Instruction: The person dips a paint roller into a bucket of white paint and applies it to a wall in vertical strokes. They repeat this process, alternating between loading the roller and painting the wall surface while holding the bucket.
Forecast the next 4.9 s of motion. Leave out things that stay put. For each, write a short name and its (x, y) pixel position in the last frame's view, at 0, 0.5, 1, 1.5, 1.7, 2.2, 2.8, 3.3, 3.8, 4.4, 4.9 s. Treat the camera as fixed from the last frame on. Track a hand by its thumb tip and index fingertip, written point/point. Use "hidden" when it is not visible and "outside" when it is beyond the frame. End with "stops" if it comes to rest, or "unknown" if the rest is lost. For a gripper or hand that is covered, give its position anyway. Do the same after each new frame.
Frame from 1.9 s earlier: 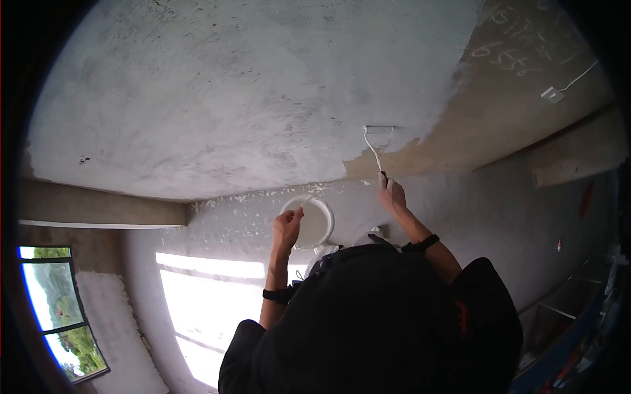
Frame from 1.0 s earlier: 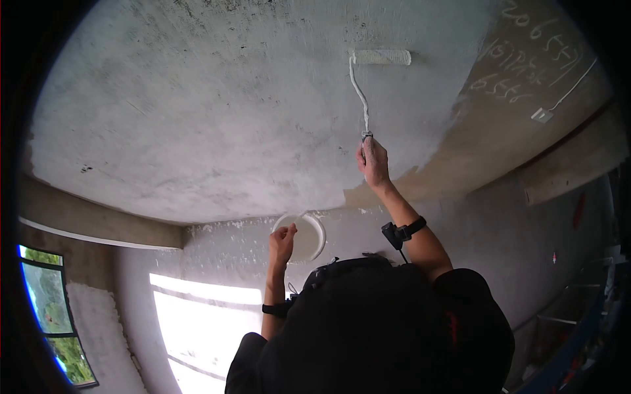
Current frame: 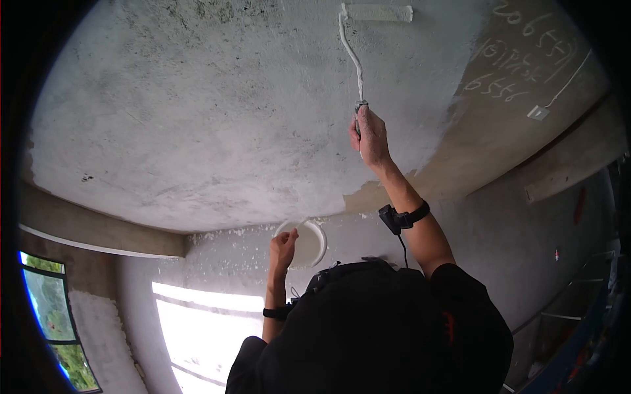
small paint roller with black handle: (356, 61) (357, 94) (360, 166) (342, 13) outside (361, 108) (386, 186) (450, 100) (372, 215) (337, 250) (349, 248)
white paint bucket: (302, 243) (301, 246) (302, 247) (300, 249) (297, 250) (299, 251) (310, 248) (318, 246) (316, 239) (330, 231) (342, 230)
left hand: (295, 230)/(296, 237) (296, 232)/(296, 238) (297, 234)/(296, 240) (295, 236)/(294, 241) (293, 237)/(292, 242) (295, 237)/(294, 243) (307, 233)/(303, 238) (314, 230)/(310, 236) (303, 219)/(309, 226) (310, 220)/(321, 220) (337, 223)/(343, 224)
right hand: (365, 108)/(359, 130) (366, 135)/(360, 157) (370, 192)/(368, 204) (350, 67)/(342, 97) outside/(355, 34) (371, 144)/(366, 164) (395, 209)/(393, 224) (450, 144)/(432, 161) (413, 233)/(425, 244) (371, 257)/(386, 262) (372, 255)/(388, 263)

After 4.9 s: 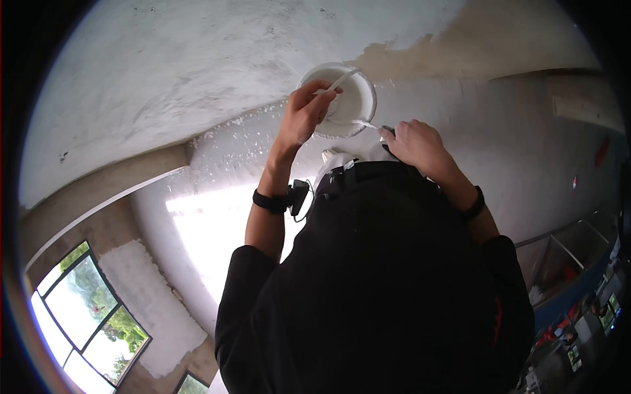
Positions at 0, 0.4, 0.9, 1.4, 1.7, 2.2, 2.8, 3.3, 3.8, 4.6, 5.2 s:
small paint roller with black handle: (353, 121) (370, 122) (386, 115) (390, 126) (374, 134) (345, 150) (383, 134) (430, 127) (431, 129) (387, 146) (504, 71)
white paint bucket: (339, 100) (352, 103) (373, 97) (379, 107) (361, 117) (332, 128) (371, 123) (421, 110) (422, 111) (372, 119) (360, 110)
left hand: (332, 92)/(340, 92) (354, 96)/(351, 96) (369, 92)/(364, 95) (374, 94)/(371, 98) (357, 102)/(356, 106) (334, 114)/(334, 117) (365, 107)/(364, 110) (409, 93)/(409, 97) (413, 90)/(412, 95) (375, 94)/(375, 98) (359, 86)/(358, 90)
right hand: (383, 131)/(404, 141) (388, 127)/(401, 135) (401, 125)/(410, 131) (410, 138)/(412, 137) (400, 147)/(402, 146) (380, 164)/(391, 161) (415, 147)/(416, 145) (461, 148)/(459, 144) (470, 155)/(471, 156) (429, 185)/(436, 182) (510, 154)/(520, 145)

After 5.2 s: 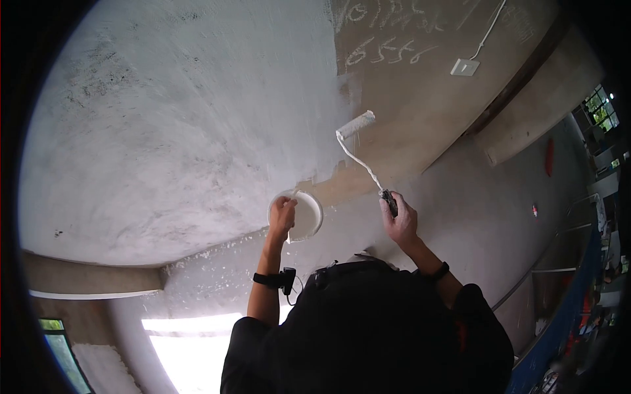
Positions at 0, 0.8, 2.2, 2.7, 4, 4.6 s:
small paint roller with black handle: (360, 161) (350, 44) (350, 34) outside (376, 21) hidden
white paint bucket: (297, 216) (299, 232) (295, 233) (290, 241) (289, 248) (285, 248)
left hand: (293, 201)/(294, 204) (291, 217)/(291, 221) (286, 219)/(286, 223) (281, 226)/(281, 228) (278, 234)/(280, 237) (277, 233)/(276, 235)
right hand: (382, 202)/(388, 194) (354, 92)/(361, 91) (358, 85)/(368, 89) (352, 30)/(362, 38) (376, 66)/(381, 76) outside

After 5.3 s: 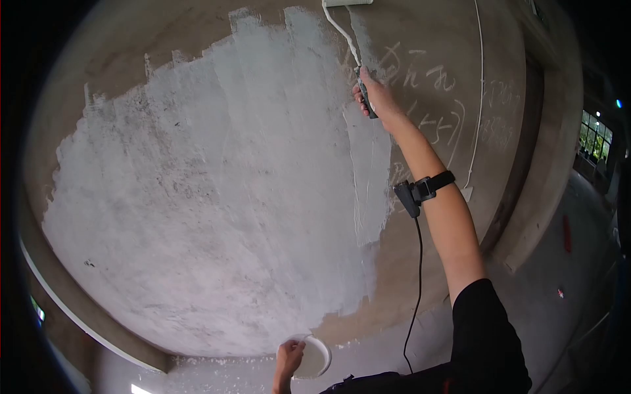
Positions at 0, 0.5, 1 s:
small paint roller with black handle: (348, 42) (362, 137) (365, 148)
right hand: (364, 68)/(358, 93) (374, 172)/(369, 196) (378, 184)/(373, 208)

